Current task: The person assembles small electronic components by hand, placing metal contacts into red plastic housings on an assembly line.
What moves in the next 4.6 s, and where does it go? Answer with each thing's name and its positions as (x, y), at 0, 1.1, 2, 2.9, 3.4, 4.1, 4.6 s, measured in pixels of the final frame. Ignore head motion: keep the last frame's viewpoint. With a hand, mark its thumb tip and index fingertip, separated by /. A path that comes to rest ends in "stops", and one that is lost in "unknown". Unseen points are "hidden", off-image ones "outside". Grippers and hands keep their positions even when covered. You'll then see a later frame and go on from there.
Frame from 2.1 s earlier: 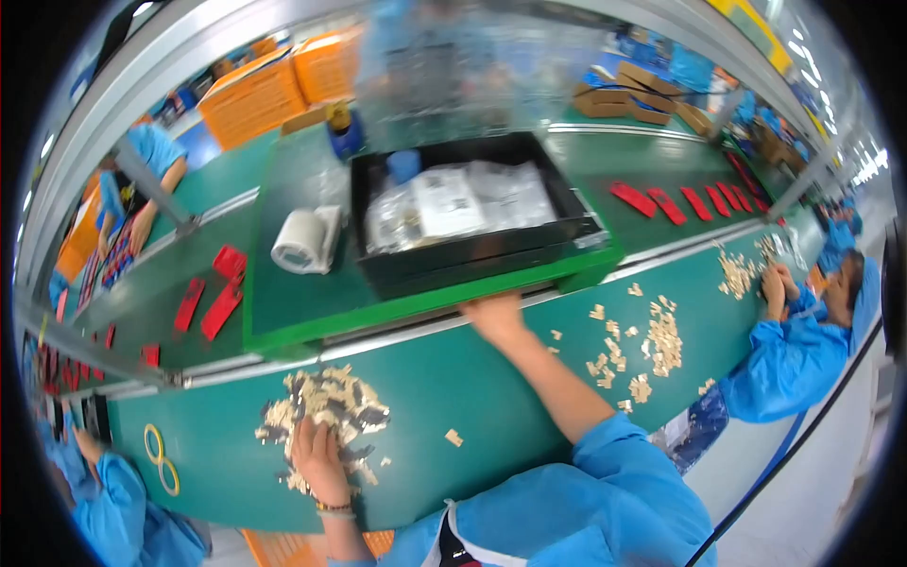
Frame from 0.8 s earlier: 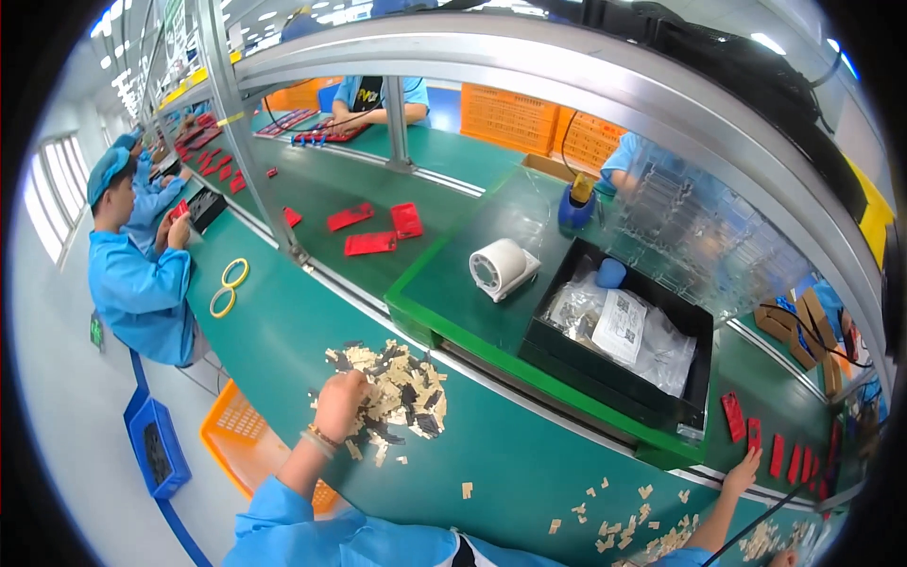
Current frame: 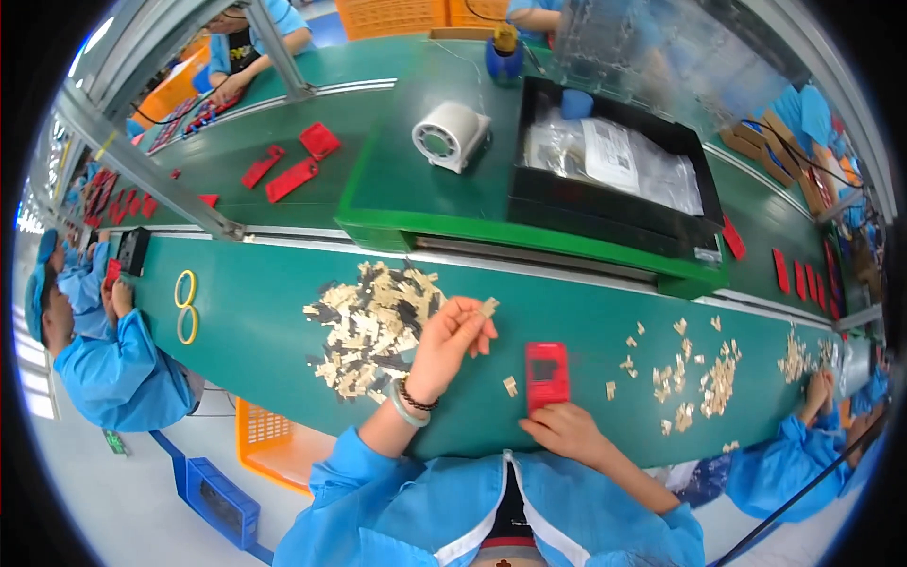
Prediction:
small black adhesive contact strip: (488, 308) (548, 384) (544, 386) (542, 352) (532, 356) (535, 349) hidden
left hand: (481, 316)/(485, 312) (541, 414)/(542, 409) (533, 404)/(541, 393) (532, 404)/(536, 379) (534, 406)/(537, 377) (535, 393)/(535, 367) (541, 380)/(546, 353)
right hand: (538, 434)/(526, 424) (553, 391)/(551, 387) (543, 405)/(559, 395) (551, 350)/(550, 354) (538, 352)/(541, 355) (548, 367)/(547, 354) (543, 433)/(543, 419)

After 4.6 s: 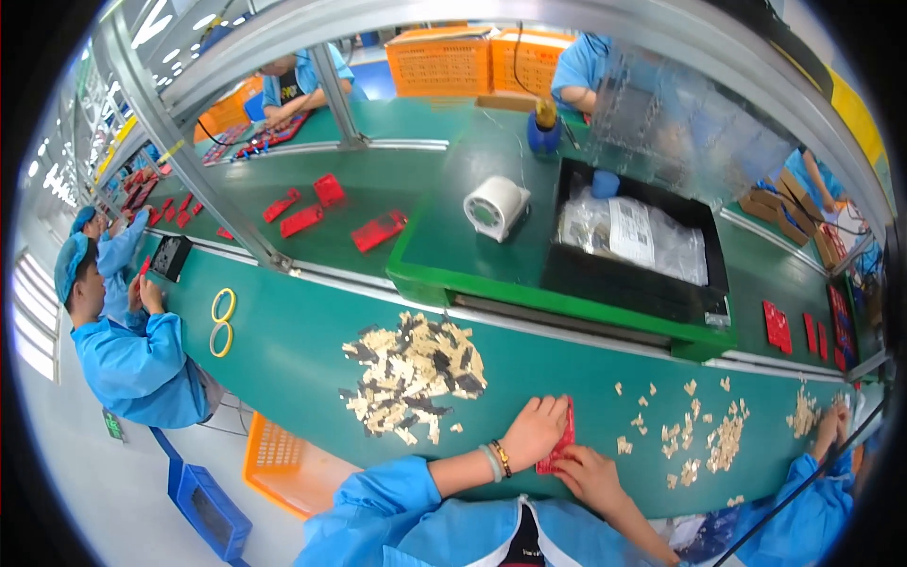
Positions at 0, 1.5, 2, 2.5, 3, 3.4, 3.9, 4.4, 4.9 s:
red phone housing: (777, 326) (774, 331) (760, 399) (565, 428) (562, 445) (562, 445) (562, 442) (550, 448) (550, 448)
small black adhesive contact strip: hidden hidden (407, 352) (476, 343) (556, 402) (552, 408) (541, 411) (536, 389) (516, 403)
left hand: (559, 428)/(566, 403) (402, 383)/(400, 354) (404, 366)/(405, 359) (470, 353)/(483, 347) (549, 407)/(560, 402) (547, 409)/(553, 405) (530, 420)/(530, 420) (528, 405)/(528, 403) (514, 407)/(515, 405)
right hand: (557, 478)/(558, 464) (765, 346)/(771, 328) (758, 399)/(768, 387) (551, 483)/(538, 474) (559, 414)/(558, 407) (553, 416)/(559, 404) (557, 453)/(558, 430) (551, 404)/(548, 380) (520, 415)/(520, 387)

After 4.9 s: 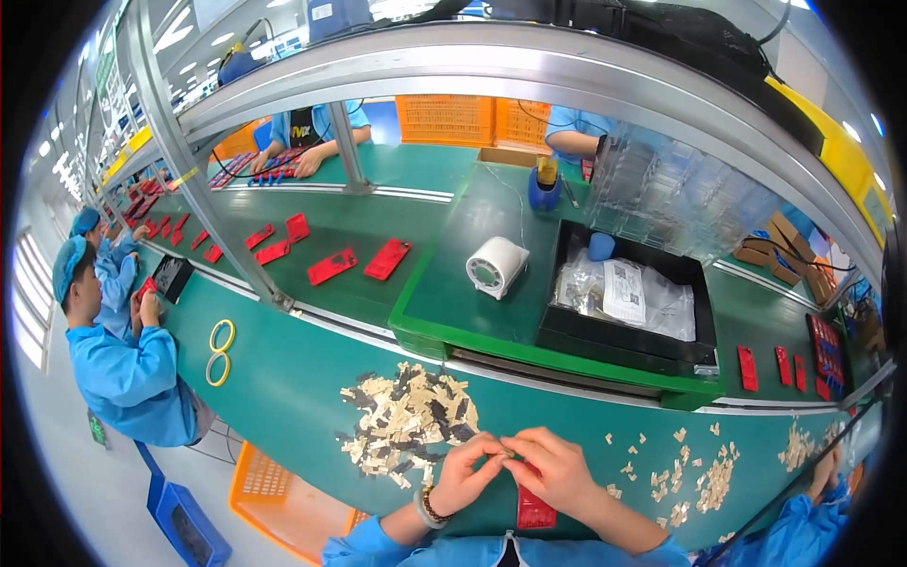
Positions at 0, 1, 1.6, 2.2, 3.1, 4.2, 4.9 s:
small black adhesive contact strip: (506, 451) (559, 490) hidden hidden (535, 459) hidden hidden
left hand: (504, 454)/(505, 452) (545, 492)/(554, 485) (541, 473)/(556, 459) (529, 465)/(536, 445) (533, 501)/(535, 479) (540, 482)/(546, 460) (536, 483)/(546, 456)
right hand: (509, 463)/(509, 436) (577, 482)/(579, 466) (582, 479)/(590, 466) (577, 464)/(581, 465) (543, 458)/(546, 461) (550, 504)/(559, 489) (536, 531)/(538, 519)

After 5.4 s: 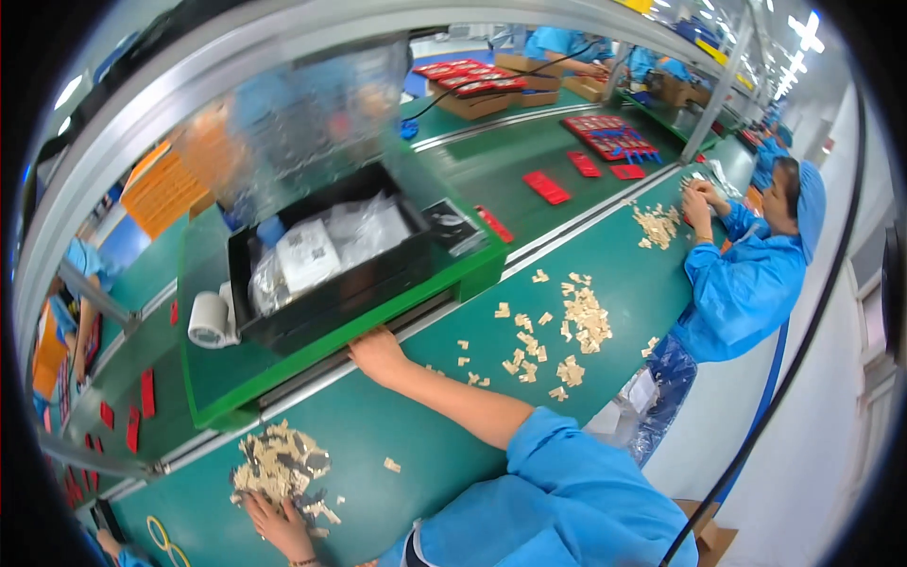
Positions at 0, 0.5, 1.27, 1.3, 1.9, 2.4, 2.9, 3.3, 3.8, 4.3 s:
red phone housing: (546, 187) (546, 187) (485, 329) (464, 359) (398, 463) (398, 463) (398, 463) (394, 456) (397, 454) (403, 450)
small black adhesive contact strip: hidden hidden (311, 467) (311, 467) (370, 443) (376, 443) (399, 450) hidden hidden hidden
left hand: (279, 504)/(254, 495) (250, 509)/(242, 500) (288, 478)/(289, 474) (301, 468)/(302, 464) (364, 446)/(367, 441) (374, 451)/(381, 443) (388, 460)/(382, 454) (414, 479)/(409, 470) (405, 478)/(403, 465) (390, 457)/(387, 451)
right hand: (357, 364)/(353, 350) (537, 254)/(528, 239) (488, 369)/(483, 367) (465, 411)/(458, 409) (385, 440)/(373, 435) (395, 439)/(376, 438) (409, 448)/(399, 445) (479, 382)/(473, 378) (422, 469)/(416, 457) (477, 413)/(471, 399)

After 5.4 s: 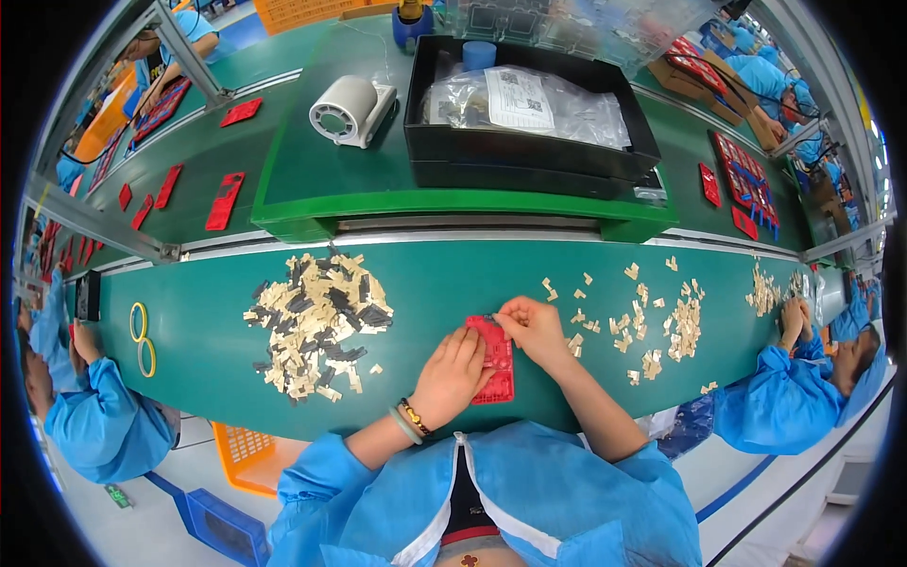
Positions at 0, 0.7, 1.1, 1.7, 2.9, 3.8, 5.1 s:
left hand: (490, 371)/(484, 339) (489, 368)/(482, 340) (490, 368)/(484, 339) (489, 370)/(484, 343) (477, 346)/(471, 304) (293, 327)/(290, 318) (277, 336)/(270, 333)
right hand: (496, 315)/(499, 315) (494, 317)/(498, 318) (495, 318)/(498, 319) (493, 322)/(495, 320) (497, 398)/(496, 383) (537, 227)/(551, 199) (477, 363)/(479, 315)

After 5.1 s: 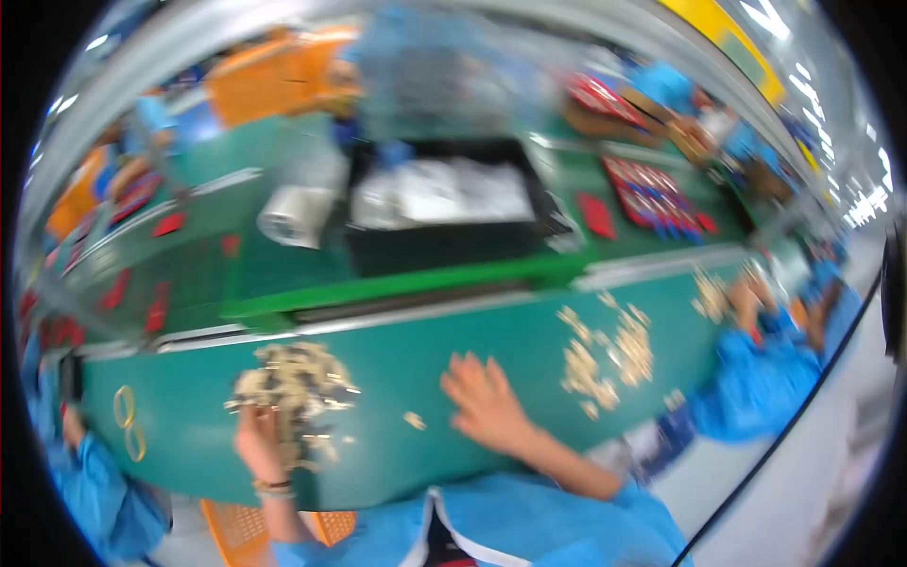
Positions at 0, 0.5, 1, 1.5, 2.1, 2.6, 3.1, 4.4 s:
small black adhesive contact strip: hidden hidden (451, 397) (448, 396) (439, 386) (467, 417) (443, 421) (458, 334)
beige backing paper scraps: (587, 369) (623, 371) (612, 371) (612, 371) (612, 371) (612, 371) (612, 371) hidden
left hand: (272, 408)/(265, 406) (311, 395)/(314, 395) (451, 399)/(460, 393) (449, 393)/(460, 394) (437, 397)/(442, 391) (462, 424)/(460, 413) (443, 427)/(439, 422) (453, 391)/(428, 351)
right hand: (453, 422)/(448, 380) (589, 340)/(600, 316) (455, 403)/(453, 395) (448, 395)/(451, 384) (448, 385)/(444, 381) (548, 370)/(558, 359) (448, 432)/(459, 418) (464, 342)/(465, 333)

